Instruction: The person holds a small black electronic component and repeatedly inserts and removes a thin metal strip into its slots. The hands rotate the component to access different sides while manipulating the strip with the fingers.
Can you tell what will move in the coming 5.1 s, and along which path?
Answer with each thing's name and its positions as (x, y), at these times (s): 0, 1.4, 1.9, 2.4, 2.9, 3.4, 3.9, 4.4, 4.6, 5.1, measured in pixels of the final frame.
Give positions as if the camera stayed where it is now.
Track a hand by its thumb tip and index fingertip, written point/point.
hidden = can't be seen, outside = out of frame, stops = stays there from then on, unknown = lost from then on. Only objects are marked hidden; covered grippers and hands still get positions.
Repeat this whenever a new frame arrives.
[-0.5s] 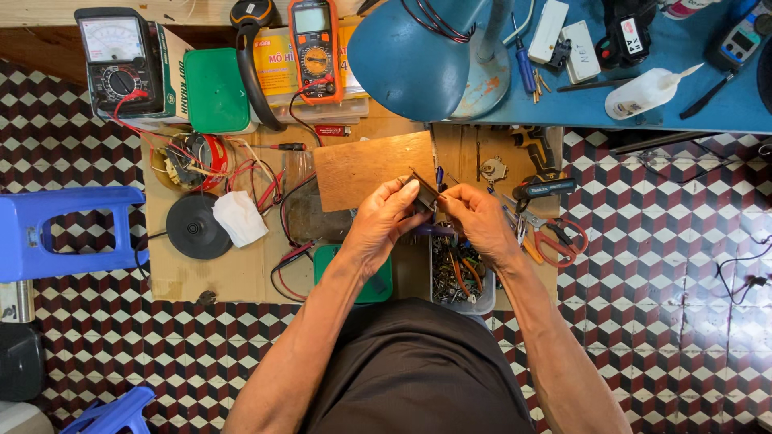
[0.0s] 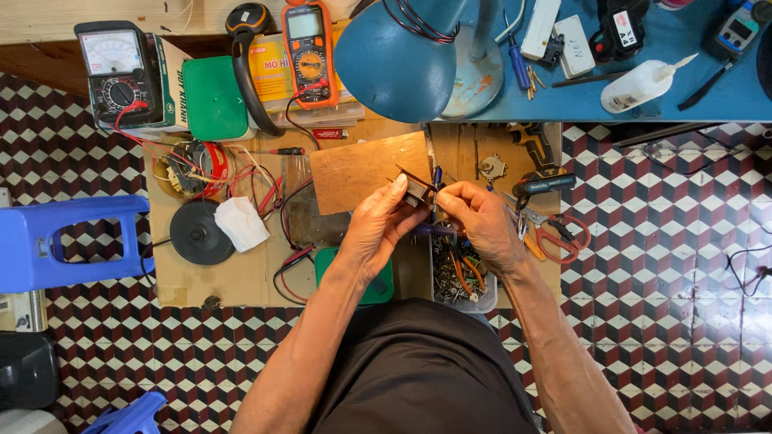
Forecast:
small black electronic component: (416, 190) (416, 185) (418, 209) (419, 215) (422, 226) (423, 226) (420, 218) (412, 196) stops
thin metal strip: (433, 197) (432, 181) (424, 195) (424, 199) (416, 201) (419, 200) (430, 200) (431, 209) (431, 207) (436, 200)
left hand: (397, 181)/(415, 188) (426, 191)/(414, 177) (425, 229)/(421, 195) (420, 234)/(419, 200) (415, 247)/(422, 206) (416, 247)/(425, 207) (414, 237)/(420, 200) (392, 188)/(403, 188) (391, 188)/(403, 189) (398, 187)/(411, 189)
right hand: (444, 197)/(437, 203) (442, 181)/(450, 189) (431, 195)/(437, 194) (432, 193)/(440, 196) (430, 200)/(436, 200) (434, 197)/(434, 205) (437, 199)/(438, 215) (439, 206)/(434, 215) (441, 204)/(434, 212) (446, 195)/(440, 203)

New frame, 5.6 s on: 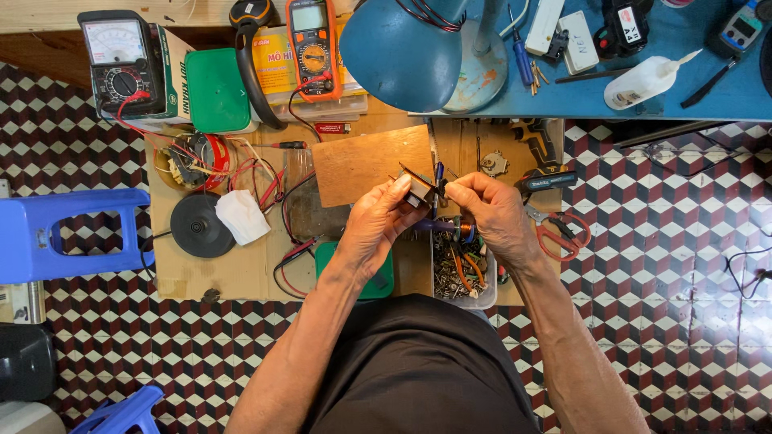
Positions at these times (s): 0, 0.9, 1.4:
left hand: (402, 178)/(418, 187) (419, 193)/(411, 175) (418, 198)/(416, 179)
right hand: (454, 188)/(447, 196) (440, 194)/(441, 201) (439, 190)/(442, 191)

